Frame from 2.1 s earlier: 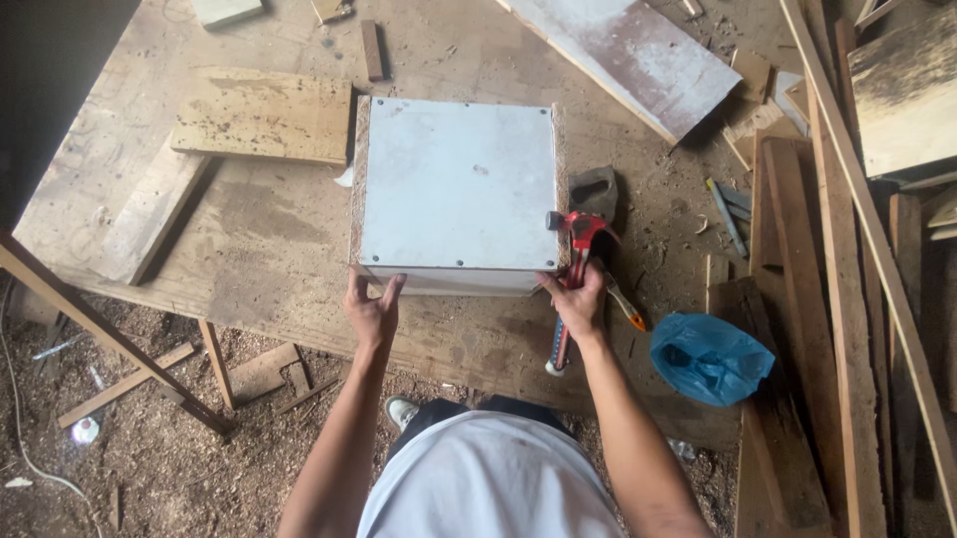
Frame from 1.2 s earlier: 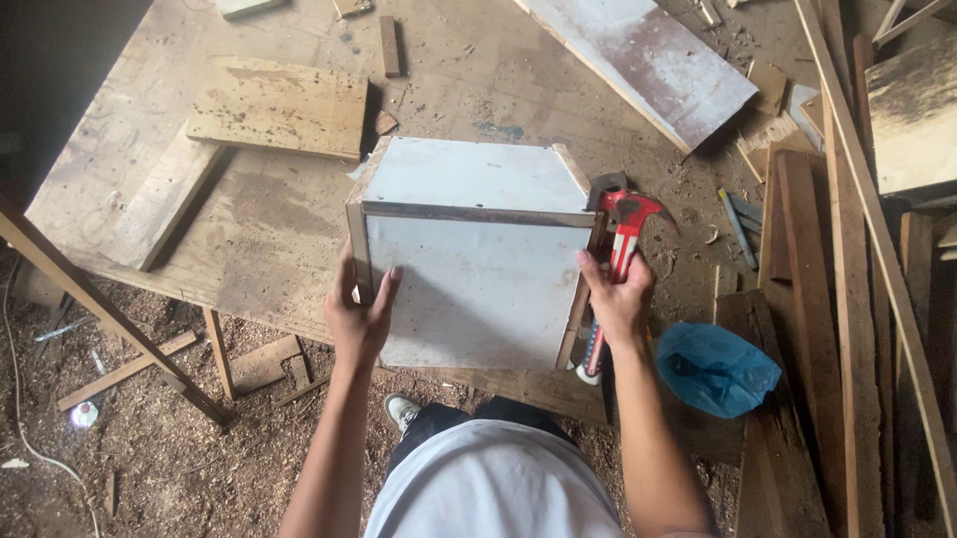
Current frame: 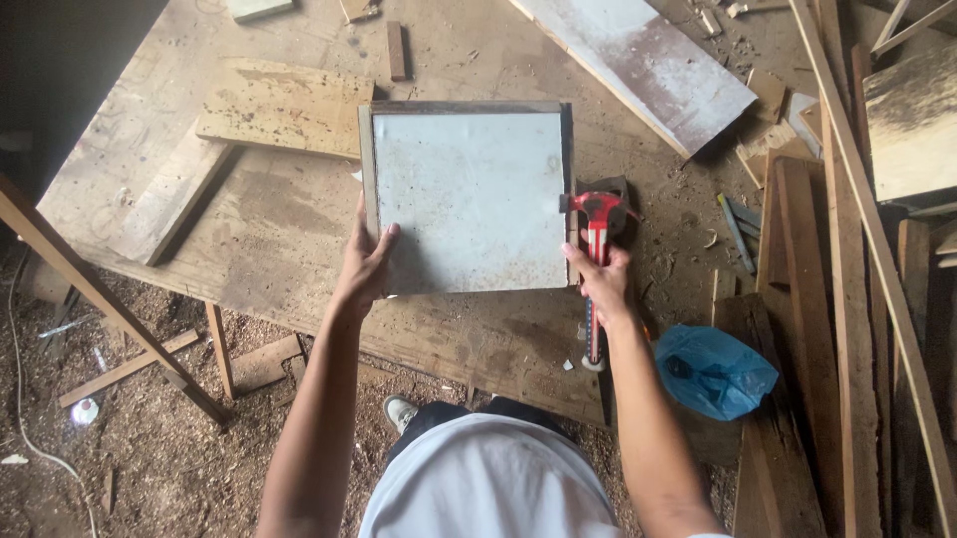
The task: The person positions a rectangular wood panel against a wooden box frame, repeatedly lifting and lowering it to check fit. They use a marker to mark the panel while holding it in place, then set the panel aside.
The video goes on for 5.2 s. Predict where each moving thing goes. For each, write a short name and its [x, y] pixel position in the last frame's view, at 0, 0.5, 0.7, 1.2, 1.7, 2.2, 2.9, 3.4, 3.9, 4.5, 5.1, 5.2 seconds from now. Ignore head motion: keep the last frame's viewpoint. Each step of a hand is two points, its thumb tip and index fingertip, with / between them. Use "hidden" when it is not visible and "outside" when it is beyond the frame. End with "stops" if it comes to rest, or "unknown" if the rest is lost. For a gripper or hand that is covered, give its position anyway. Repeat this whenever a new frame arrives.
white wooden box: [468, 197] [455, 201] [455, 204] [458, 198] [455, 244] [454, 230] [434, 208] [404, 210] stops
red claw hammer: [597, 262] [585, 254] [586, 271] [573, 271] [597, 225] [593, 240] [579, 249] [540, 241] [551, 267] [643, 308] [660, 254] [656, 261]
left hand: [395, 233]/[361, 199] [379, 229]/[351, 206] [355, 232]/[367, 228] [402, 285]/[404, 295] [369, 282]/[368, 305] [360, 249]/[359, 273] [340, 239]/[344, 256] [308, 238]/[308, 253] [362, 232]/[351, 212] [642, 286]/[638, 274] [675, 235]/[671, 238] [663, 225]/[660, 229]
right hand: [566, 250]/[578, 252] [560, 242]/[569, 250] [559, 264]/[569, 270] [550, 256]/[565, 256] [562, 225]/[577, 229] [563, 230]/[577, 219] [541, 236]/[556, 226] [506, 227]/[520, 219] [539, 237]/[540, 259] [647, 293]/[638, 290] [671, 253]/[673, 251] [666, 246]/[664, 244]

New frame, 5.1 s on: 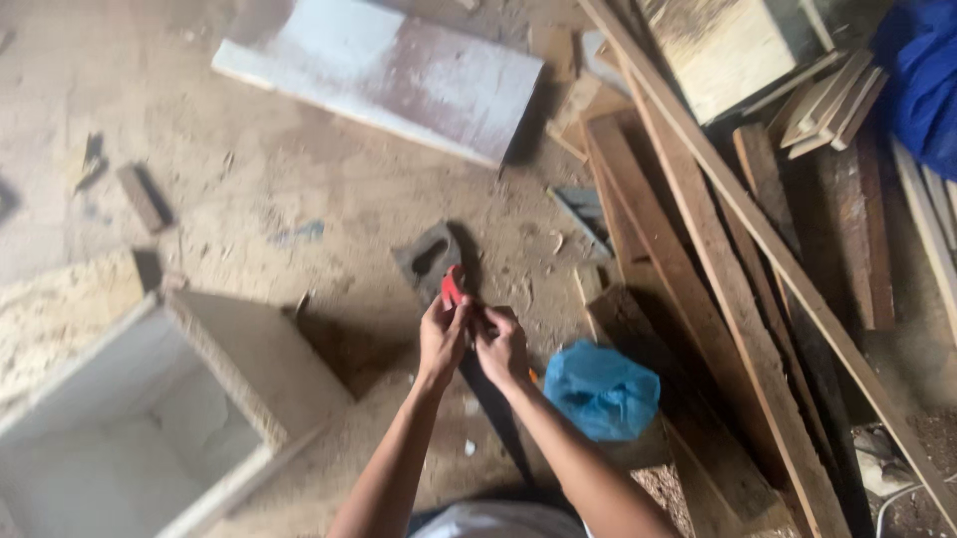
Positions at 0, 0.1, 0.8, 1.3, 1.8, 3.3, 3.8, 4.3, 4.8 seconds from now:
red claw hammer: [464, 321] [468, 325] [431, 295] [412, 324] [389, 384] [386, 459] [379, 472] [380, 460] [385, 467]
white and brown rectangular panel: [381, 75] [381, 75] [359, 101] [353, 130] [368, 216] [367, 295] [364, 309] stops
left hand: [466, 297]/[469, 295] [453, 286]/[457, 284] [418, 240]/[423, 249] [395, 274]/[402, 276] [371, 341]/[362, 335] [375, 432]/[345, 403] [374, 454]/[349, 425] [369, 440]/[374, 424] [368, 434]/[377, 425]
right hand: [474, 313]/[479, 305] [472, 299]/[472, 293] [482, 180]/[483, 192] [435, 245]/[450, 250] [427, 366]/[436, 376] [441, 434]/[439, 441] [436, 448]/[434, 436] [441, 454]/[443, 447] [498, 430]/[492, 438]

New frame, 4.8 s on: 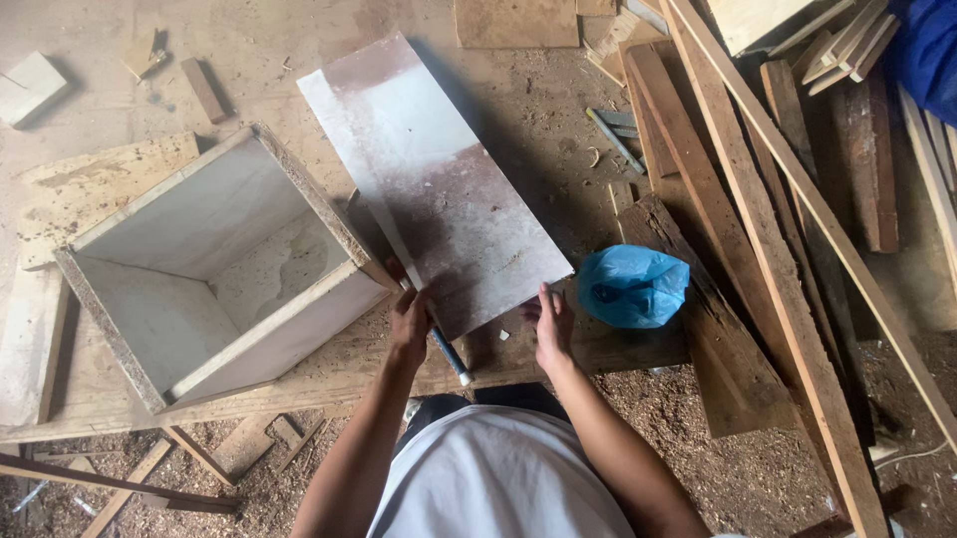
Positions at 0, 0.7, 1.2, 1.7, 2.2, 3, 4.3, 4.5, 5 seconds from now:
red claw hammer: [434, 329] [454, 325] stops
white and brown rectangular panel: [431, 182] [432, 144] [443, 138] [431, 133] [428, 138] [427, 126] [442, 169] [451, 173] [485, 107]
hand saw: [533, 309] [533, 309] [533, 309] [533, 309] [567, 255] [562, 142] stops
left hand: [427, 287]/[432, 287] [408, 224]/[406, 223] [409, 218]/[420, 214] [403, 233]/[418, 232] [403, 235]/[409, 241] [423, 227]/[433, 238] [434, 272]/[435, 272] [436, 282]/[432, 285] [427, 272]/[404, 253]
right hand: [542, 286]/[534, 297] [534, 244]/[536, 241] [497, 222]/[498, 202] [492, 212]/[490, 183] [524, 195]/[537, 153] [525, 187]/[536, 179] [502, 165]/[514, 183] [501, 178]/[517, 165] [548, 159]/[571, 173]

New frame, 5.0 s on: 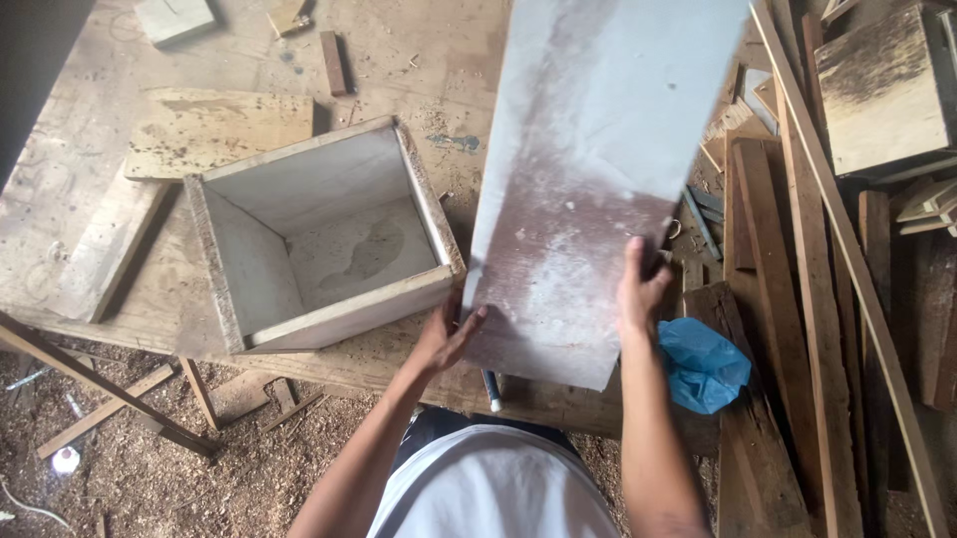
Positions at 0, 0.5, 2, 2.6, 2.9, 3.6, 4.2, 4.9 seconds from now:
white and brown rectangular panel: [591, 179] [586, 166] [376, 82] [356, 42] [370, 50] [378, 51] [370, 38] [369, 47]
left hand: [489, 311]/[469, 285] [426, 303]/[405, 271] [243, 142]/[282, 174] [256, 135]/[238, 99] [260, 151]/[239, 110] [259, 169]/[232, 140] [272, 182]/[247, 124] [241, 213]/[239, 164]
right hand: [632, 243]/[643, 261] [637, 241]/[645, 237] [390, 219]/[459, 150] [323, 190]/[345, 160] [278, 190]/[320, 152] [278, 187]/[319, 160] [263, 214]/[282, 190] [374, 235]/[367, 188]

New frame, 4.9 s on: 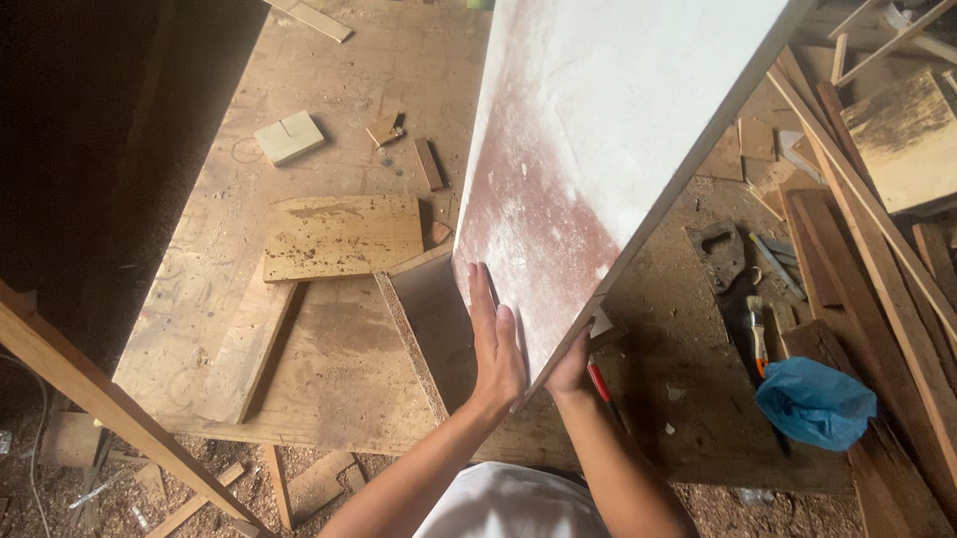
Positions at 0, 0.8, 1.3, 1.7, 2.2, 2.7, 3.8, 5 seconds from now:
white and brown rectangular panel: [598, 164] [484, 169] [469, 171] [492, 172] [573, 159] [626, 157] [621, 155] [614, 161]
left hand: [504, 307]/[475, 266] [498, 304]/[470, 255] [500, 315]/[469, 258] [516, 301]/[485, 253] [531, 301]/[504, 244] [539, 318]/[504, 254] [499, 296]/[473, 259] [466, 283]/[505, 290]
right hand: [587, 317]/[556, 277] [517, 343]/[509, 259] [510, 353]/[499, 260] [513, 317]/[515, 288] [543, 319]/[553, 296] [550, 337]/[568, 314] [542, 342]/[558, 320] [521, 342]/[528, 318]

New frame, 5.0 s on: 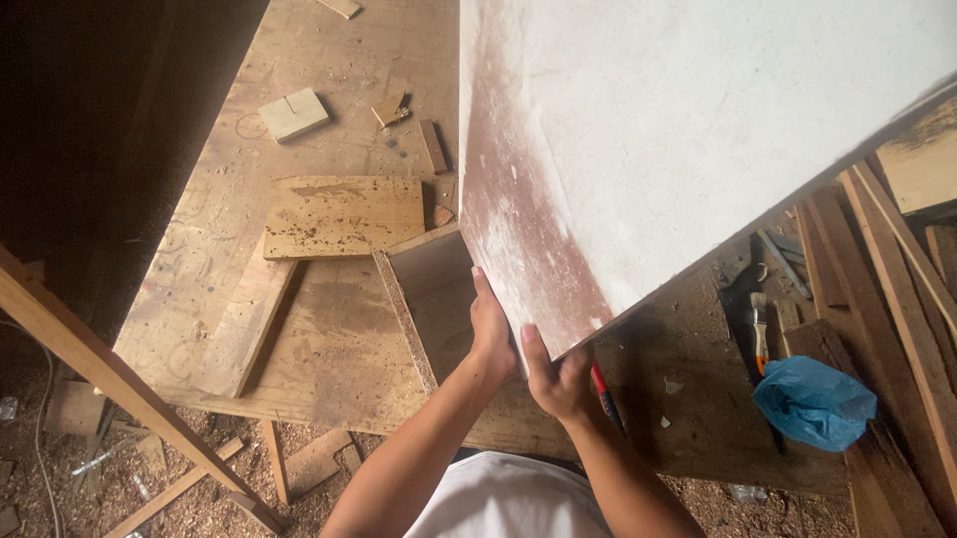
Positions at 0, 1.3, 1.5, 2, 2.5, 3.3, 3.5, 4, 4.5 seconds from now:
right hand: [529, 333]/[537, 309] [532, 330]/[542, 309] [525, 335]/[525, 319] [526, 334]/[531, 312] [527, 340]/[537, 303] [539, 338]/[544, 324] [538, 344]/[549, 319] [535, 344]/[544, 319] [542, 364]/[539, 319]

